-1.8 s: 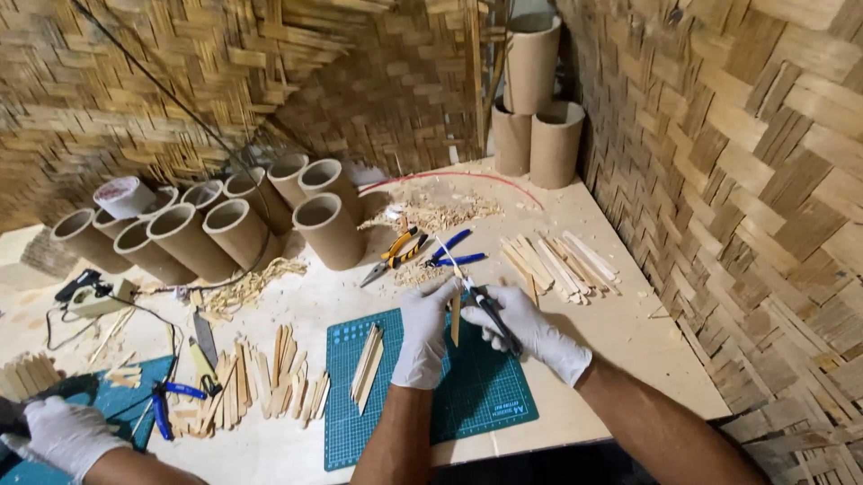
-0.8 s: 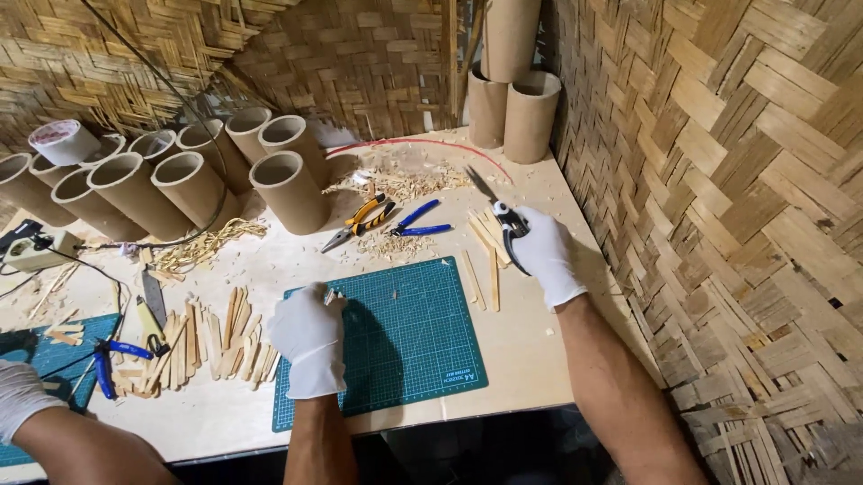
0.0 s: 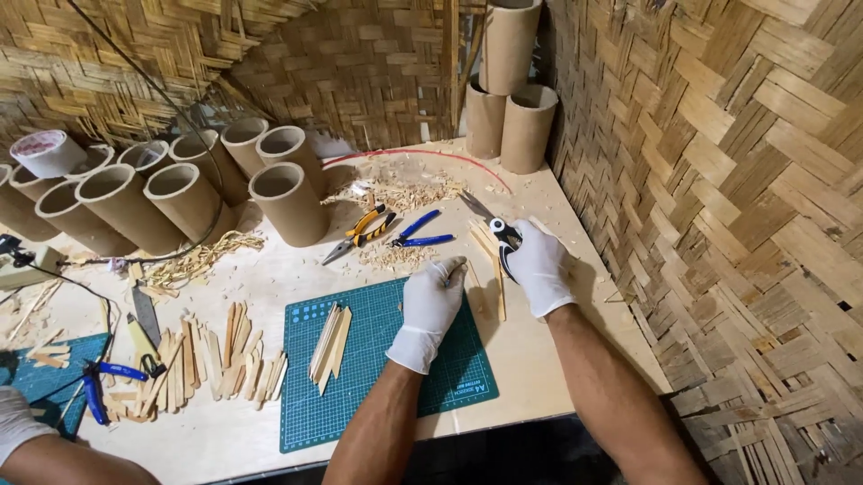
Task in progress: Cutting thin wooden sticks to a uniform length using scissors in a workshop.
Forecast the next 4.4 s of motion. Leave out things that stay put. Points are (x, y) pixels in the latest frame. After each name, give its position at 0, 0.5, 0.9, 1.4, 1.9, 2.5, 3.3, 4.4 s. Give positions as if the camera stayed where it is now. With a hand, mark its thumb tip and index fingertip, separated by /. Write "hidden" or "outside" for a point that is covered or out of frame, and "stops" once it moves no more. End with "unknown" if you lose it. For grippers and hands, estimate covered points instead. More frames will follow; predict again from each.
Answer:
black-handled scissors: (498, 228) (511, 217) (461, 240) (453, 246) (458, 253) (439, 254) (447, 264) (446, 267)
pale flat wooden stick: hidden hidden (433, 253) (423, 253) (416, 248) (420, 261) (423, 265) (421, 268)
left hand: (462, 269)/(463, 262) (463, 263)/(463, 249) (434, 241)/(434, 239) (423, 236)/(417, 229) (411, 238)/(423, 227) (422, 234)/(413, 226) stops
right hand: (505, 246)/(511, 230) (506, 235)/(520, 224) (443, 265)/(453, 240) (437, 268)/(445, 255) (443, 273)/(448, 257) (426, 275)/(432, 269) (432, 286)/(434, 269) (433, 290)/(433, 268)

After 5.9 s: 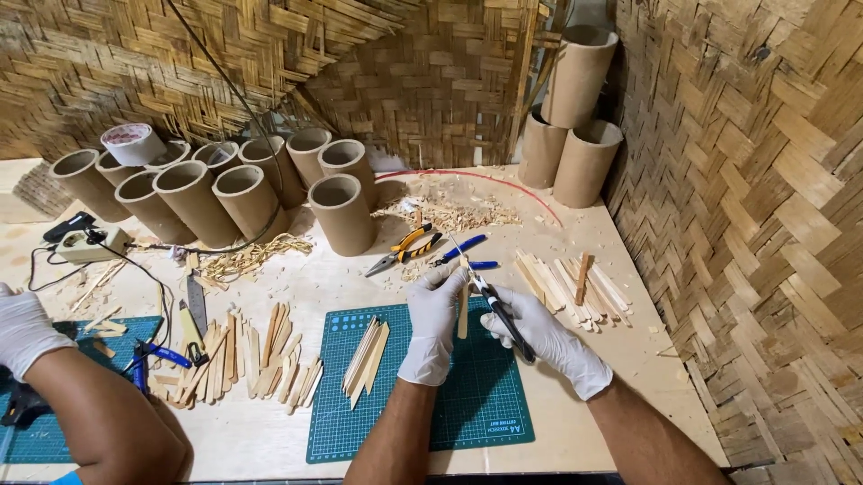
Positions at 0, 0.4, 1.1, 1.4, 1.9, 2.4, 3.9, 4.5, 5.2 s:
black-handled scissors: (485, 290) (487, 292) (492, 294) (491, 292) (487, 293) (487, 293) (520, 269) (484, 291) (490, 293)
pale flat wooden stick: (464, 296) (464, 298) (471, 306) (469, 306) (469, 306) (467, 307) (475, 279) (457, 276) (463, 288)
left hand: (473, 267)/(466, 259) (472, 265)/(464, 258) (489, 274)/(476, 267) (487, 273)/(473, 265) (486, 273)/(474, 264) (481, 272)/(470, 266) (486, 272)/(485, 272) (469, 263)/(466, 261) (471, 266)/(471, 263)
right hand: (482, 322)/(481, 286) (479, 318)/(480, 286) (478, 314)/(473, 296) (477, 317)/(472, 299) (476, 321)/(474, 302) (479, 318)/(478, 306) (503, 290)/(509, 269) (470, 320)/(475, 299) (478, 317)/(481, 295)

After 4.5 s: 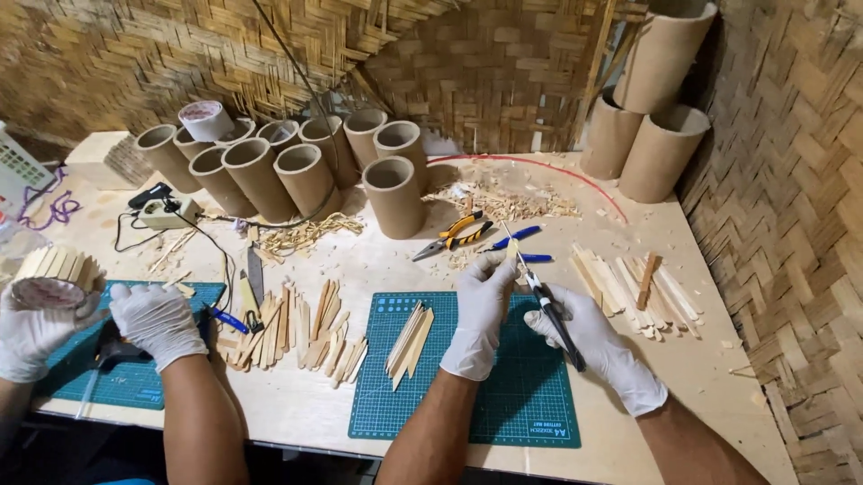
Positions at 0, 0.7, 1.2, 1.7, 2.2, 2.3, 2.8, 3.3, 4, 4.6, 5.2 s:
black-handled scissors: (538, 287) (545, 290) (543, 292) (546, 291) (550, 291) (549, 288) (548, 289) (547, 292) (545, 291) (568, 278) (553, 289)
pale flat wooden stick: (511, 269) (517, 283) (518, 286) (518, 287) (528, 298) stops
left hand: (524, 256)/(521, 254) (527, 260)/(527, 257) (529, 262)/(525, 262) (528, 262)/(525, 268) (542, 270)/(538, 276) (539, 272)/(535, 277) (537, 267)/(534, 274) (534, 266)/(531, 275) (533, 268)/(530, 275) (545, 273)/(542, 273) (547, 271)/(544, 270)
right hand: (522, 316)/(528, 294) (530, 314)/(534, 290) (527, 314)/(531, 292) (530, 319)/(531, 297) (533, 314)/(539, 305) (535, 313)/(541, 304) (532, 313)/(537, 295) (528, 313)/(534, 295) (527, 313)/(534, 295) (551, 295)/(557, 288) (535, 306)/(541, 299)

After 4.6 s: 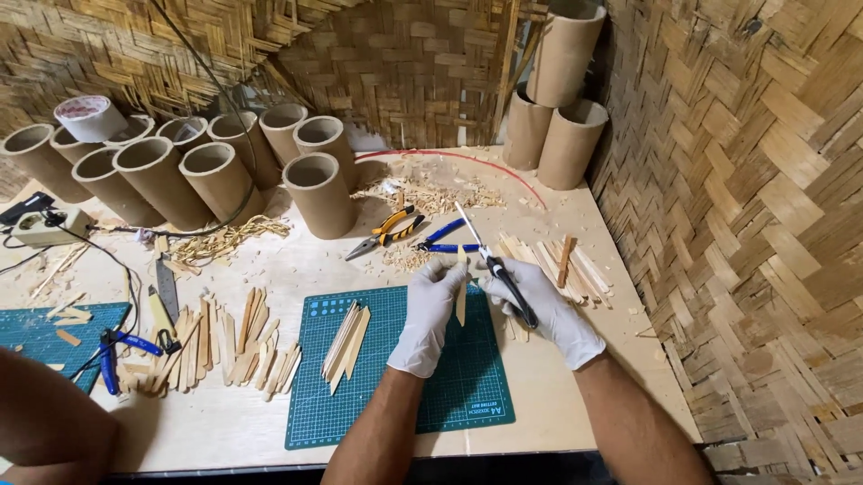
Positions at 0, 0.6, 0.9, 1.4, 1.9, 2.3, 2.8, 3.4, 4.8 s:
black-handled scissors: (492, 264) (479, 276) (479, 274) (479, 274) (476, 275) (474, 278) (537, 235) (548, 246) (586, 246)
pale flat wooden stick: (461, 286) (457, 288) (457, 288) (456, 287) (456, 290) (455, 292) (416, 271) (371, 321) (371, 321)
left hand: (472, 262)/(469, 262) (473, 259)/(470, 259) (474, 259)/(471, 258) (471, 256)/(466, 254) (468, 266)/(464, 262) (470, 261)/(464, 259) (432, 268)/(430, 265) (489, 300)/(486, 291) (490, 285)/(495, 269)
right hand: (478, 282)/(483, 275) (464, 294)/(469, 287) (461, 292)/(469, 289) (461, 289)/(470, 289) (463, 294)/(465, 286) (462, 297)/(466, 288) (528, 248)/(536, 238) (553, 264)/(555, 247) (600, 266)/(585, 255)

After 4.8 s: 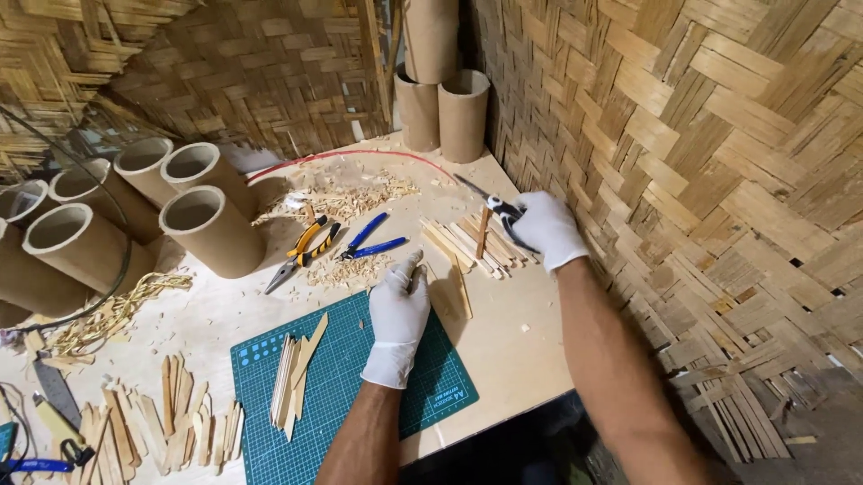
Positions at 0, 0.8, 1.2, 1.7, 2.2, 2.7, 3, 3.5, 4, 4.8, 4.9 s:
black-handled scissors: (499, 209) (484, 217) (499, 208) (488, 212) (468, 218) (463, 228) (462, 222) (417, 253) (401, 272) stops
tan flat wooden stick: hidden hidden hidden hidden hidden hidden hidden (402, 267) (374, 271) stops
left hand: (420, 272)/(421, 256) (424, 269)/(424, 253) (422, 266)/(421, 251) (419, 265)/(420, 251) (424, 267)/(423, 253) (420, 267)/(420, 253) (419, 265)/(419, 251) (393, 249)/(392, 245) (365, 250)/(359, 241) (373, 252)/(366, 243) (375, 250)/(366, 242)
right hand: (516, 224)/(501, 217) (481, 249)/(486, 225) (514, 221)/(511, 209) (504, 228)/(499, 214) (478, 242)/(470, 224) (478, 245)/(474, 228) (468, 242)/(471, 224) (402, 282)/(405, 251) (388, 298)/(391, 280) stops

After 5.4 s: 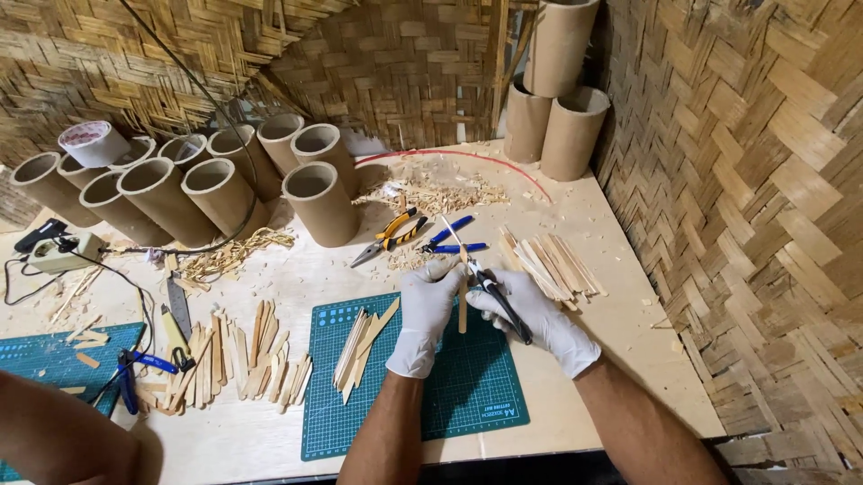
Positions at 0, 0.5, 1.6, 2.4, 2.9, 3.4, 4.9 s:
black-handled scissors: (480, 276) (479, 276) (510, 239) (476, 277) (475, 277) (474, 277) (518, 237)
tan flat wooden stick: (462, 288) (458, 289) (473, 266) (448, 275) stops
left hand: (466, 264)/(461, 253) (464, 263)/(462, 256) (480, 273)/(478, 255) (448, 252)/(445, 239) (451, 254)/(442, 240) (454, 255)/(446, 242) (451, 258)/(450, 247)
right hand: (468, 298)/(470, 288) (463, 296)/(473, 292) (495, 263)/(509, 231) (460, 300)/(463, 294) (458, 297)/(461, 285) (462, 300)/(464, 285) (510, 246)/(514, 246)

